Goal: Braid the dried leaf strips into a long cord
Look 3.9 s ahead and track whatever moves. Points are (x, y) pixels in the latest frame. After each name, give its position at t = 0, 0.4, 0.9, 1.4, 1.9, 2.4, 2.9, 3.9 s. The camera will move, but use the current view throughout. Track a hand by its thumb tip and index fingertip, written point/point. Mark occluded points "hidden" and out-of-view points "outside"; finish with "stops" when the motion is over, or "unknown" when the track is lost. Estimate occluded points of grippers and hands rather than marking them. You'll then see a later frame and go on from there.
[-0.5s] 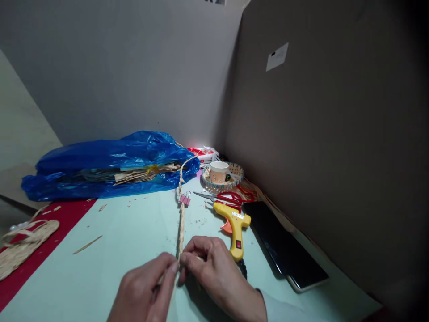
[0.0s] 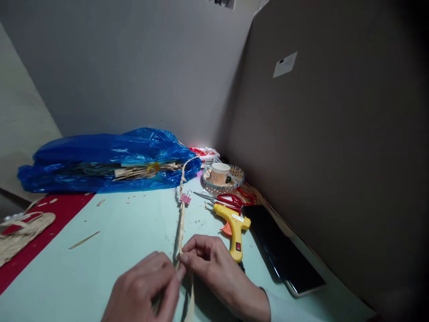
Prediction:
right hand: (179, 257)/(180, 265) (183, 257)/(178, 277) (192, 283)/(188, 291) (181, 287)/(182, 288) (176, 265)/(176, 281) (182, 261)/(177, 276) (174, 266)/(178, 274) (181, 296)/(182, 301)

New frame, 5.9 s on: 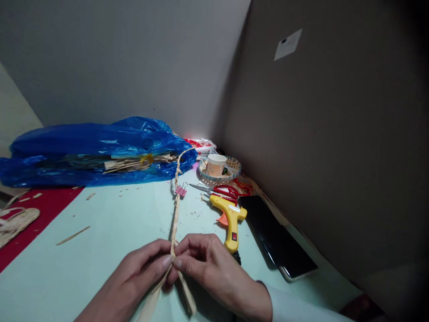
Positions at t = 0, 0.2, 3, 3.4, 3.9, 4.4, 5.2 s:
dried leaf strip: hidden hidden (241, 253) (195, 285) (190, 286) (178, 315) outside
left hand: (177, 253)/(176, 264) (188, 252)/(179, 265) unknown
right hand: (170, 263)/(174, 263) (174, 262)/(172, 264) (220, 234)/(208, 219) (195, 299)/(195, 298) (191, 297)/(190, 305) outside (183, 272)/(181, 290)

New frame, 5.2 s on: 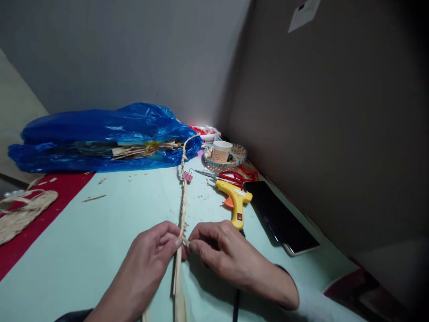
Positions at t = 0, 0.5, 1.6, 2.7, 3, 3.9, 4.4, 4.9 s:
braided leaf cord: (184, 201) (184, 202) (183, 201) (187, 199) (186, 201) (184, 206) (181, 210) (184, 213)
dried leaf strip: (180, 295) (187, 307) hidden (207, 282) (206, 287) (215, 305) (221, 316) outside
left hand: (190, 236)/(186, 243) (188, 239)/(187, 246) (188, 239)/(183, 239) (191, 241)/(185, 239) (194, 240)/(186, 257) (189, 246)/(181, 257) (188, 252)/(180, 266) (180, 257)/(179, 280)
right hand: (193, 244)/(193, 259) (183, 262)/(177, 274) (181, 243)/(183, 260) (186, 238)/(184, 248) (189, 242)/(186, 258) (185, 275)/(178, 272) (182, 250)/(180, 266) (183, 250)/(179, 270)

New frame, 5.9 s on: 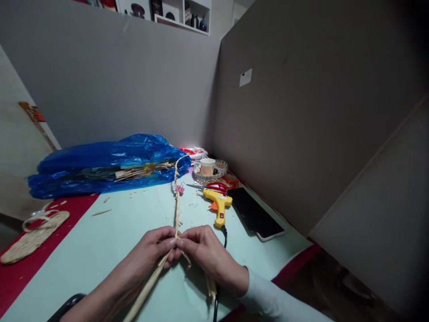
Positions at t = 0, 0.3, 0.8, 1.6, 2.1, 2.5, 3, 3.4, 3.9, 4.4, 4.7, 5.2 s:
dried leaf strip: hidden hidden hidden hidden (140, 290) (140, 287) (118, 270) (154, 259) (157, 256) (158, 243) (143, 259) (176, 259)
left hand: (187, 237)/(180, 247) (184, 247)/(181, 250) (183, 242)/(175, 248) (182, 235)/(172, 249) (181, 232)/(177, 239) (177, 240)/(175, 241) (153, 226)/(151, 228) (182, 235)/(178, 240) (184, 233)/(178, 240) (183, 235)/(174, 248) (167, 217)/(169, 217) (187, 220)/(187, 212)
right hand: (173, 241)/(172, 261) (177, 242)/(175, 261) (181, 244)/(179, 259) (182, 245)/(180, 260) (180, 240)/(180, 258) (179, 239)/(183, 258) (178, 237)/(178, 256) (181, 236)/(185, 256) (181, 236)/(178, 242) (178, 233)/(176, 237) (178, 237)/(178, 241) unknown

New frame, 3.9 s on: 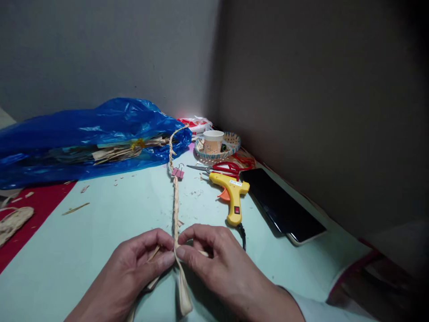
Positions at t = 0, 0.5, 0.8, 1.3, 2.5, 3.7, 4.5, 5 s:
dried leaf strip: (139, 295) (144, 264) (114, 302) (170, 301) (170, 301) (174, 300) (163, 311) outside
left hand: (183, 249)/(176, 254) (182, 250)/(170, 266) (155, 225)/(160, 219) (187, 230)/(187, 214) (181, 228)/(169, 210) (176, 251)/(172, 255) (175, 249)/(172, 260) (168, 266)/(167, 283)

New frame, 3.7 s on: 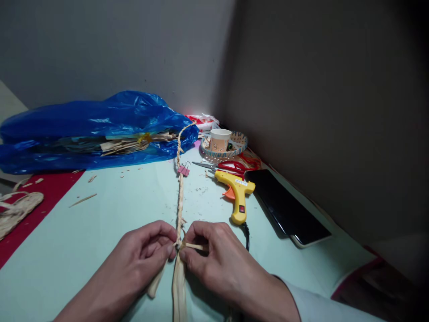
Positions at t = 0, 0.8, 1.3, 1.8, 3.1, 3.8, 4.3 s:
dried leaf strip: (179, 291) (168, 300) (177, 317) (171, 311) hidden (186, 316) (173, 302)
left hand: (181, 244)/(177, 248) (181, 242)/(176, 252) (174, 257)/(172, 273) unknown
right hand: (187, 249)/(186, 257) (180, 243)/(182, 257) (179, 247)/(178, 266) (180, 247)/(173, 258) (196, 267)/(196, 285) (185, 247)/(186, 234) (179, 243)/(185, 258)

